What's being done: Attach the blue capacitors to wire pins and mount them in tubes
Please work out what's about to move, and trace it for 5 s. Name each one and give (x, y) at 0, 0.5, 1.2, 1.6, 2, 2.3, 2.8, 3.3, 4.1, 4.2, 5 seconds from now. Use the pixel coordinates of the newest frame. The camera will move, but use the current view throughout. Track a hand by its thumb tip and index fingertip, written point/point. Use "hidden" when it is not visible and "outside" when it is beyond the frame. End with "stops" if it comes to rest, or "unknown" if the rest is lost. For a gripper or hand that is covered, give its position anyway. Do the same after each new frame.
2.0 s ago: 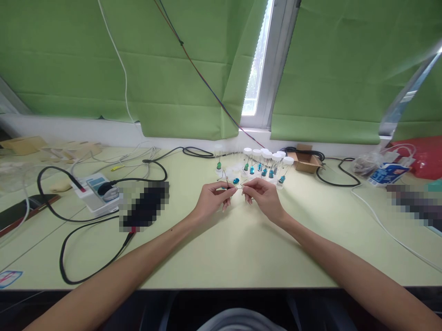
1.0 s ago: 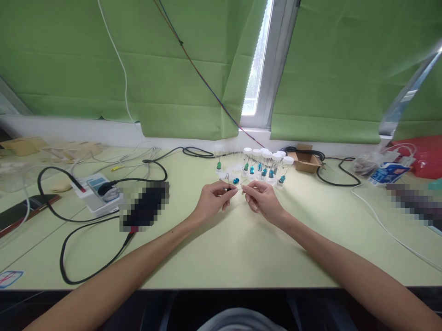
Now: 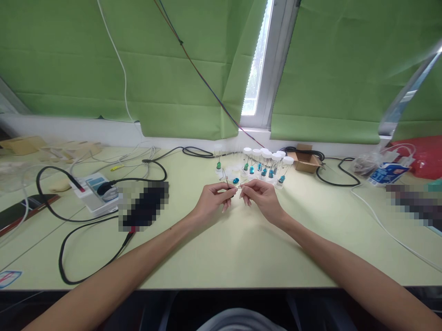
left hand: (238, 190)/(237, 195) (238, 191)/(237, 197) (238, 193)/(237, 199) (238, 193)/(237, 199) (238, 192)/(236, 199) (237, 191)/(237, 195) (234, 187)/(230, 191) (234, 190)/(232, 194) (234, 194)/(235, 194) (234, 195)/(236, 195) (240, 200)/(241, 203)
right hand: (245, 187)/(243, 191) (244, 190)/(242, 194) (242, 195)/(245, 200) (241, 195)/(246, 201) (241, 195)/(247, 202) (241, 194)/(243, 198) (243, 191)/(243, 197) (246, 197)/(247, 203) (245, 186)/(243, 181) (245, 186)/(243, 181) (245, 190)/(242, 193)

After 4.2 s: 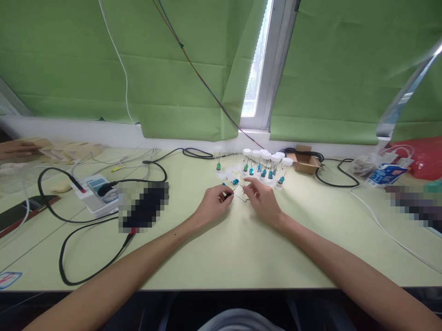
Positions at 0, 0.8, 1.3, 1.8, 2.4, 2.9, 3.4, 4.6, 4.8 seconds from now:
black capacitor with wire pins: (228, 194) (236, 200) (239, 200) (246, 194) (243, 179) stops
left hand: (234, 196)/(235, 196) (239, 201)/(241, 205) (240, 203)/(244, 203) (236, 201)/(239, 204) (236, 205)/(238, 212) (237, 205)/(239, 213) (238, 206)/(240, 213) (228, 194)/(232, 191) (228, 194)/(232, 193)
right hand: (245, 187)/(242, 182) (244, 191)/(242, 194) (245, 190)/(243, 195) (249, 181)/(248, 187) (244, 166)/(245, 174) (242, 165)/(241, 173) (242, 168)/(239, 169) (244, 197)/(245, 201) (245, 197)/(246, 201)

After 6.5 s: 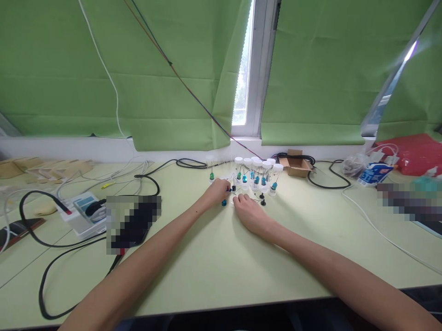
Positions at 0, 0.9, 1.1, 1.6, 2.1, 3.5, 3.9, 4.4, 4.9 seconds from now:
black capacitor with wire pins: (233, 188) (234, 188) (234, 187) (232, 195) (229, 207) stops
left hand: (230, 194)/(230, 196) (237, 186)/(235, 190) (237, 185)/(236, 191) (233, 188)/(235, 191) (231, 197)/(229, 205) (230, 198)/(230, 203) stops
right hand: (244, 208)/(237, 208) (244, 208)/(237, 207) (244, 210)/(237, 208) (256, 196)/(256, 196) (263, 203)/(262, 203) (234, 209)/(235, 209) (233, 209)/(235, 210) (233, 208)/(236, 211) (237, 203)/(238, 209)

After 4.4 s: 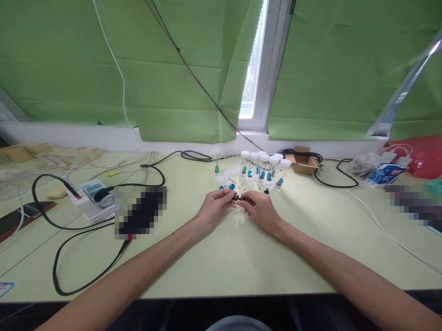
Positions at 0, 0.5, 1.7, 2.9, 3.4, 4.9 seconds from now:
left hand: (235, 192)/(237, 195) (236, 193)/(238, 194) (234, 192)/(234, 192) (234, 189)/(234, 198) (234, 188)/(238, 206) (235, 190)/(239, 204)
right hand: (238, 201)/(241, 203) (242, 196)/(242, 202) (243, 195)/(243, 198) (242, 191)/(244, 204) stops

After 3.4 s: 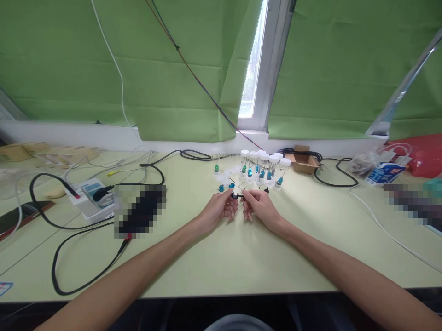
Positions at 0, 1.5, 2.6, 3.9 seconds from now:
right hand: (243, 190)/(244, 203) (242, 191)/(246, 203) (244, 190)/(245, 205) (241, 196)/(240, 194)

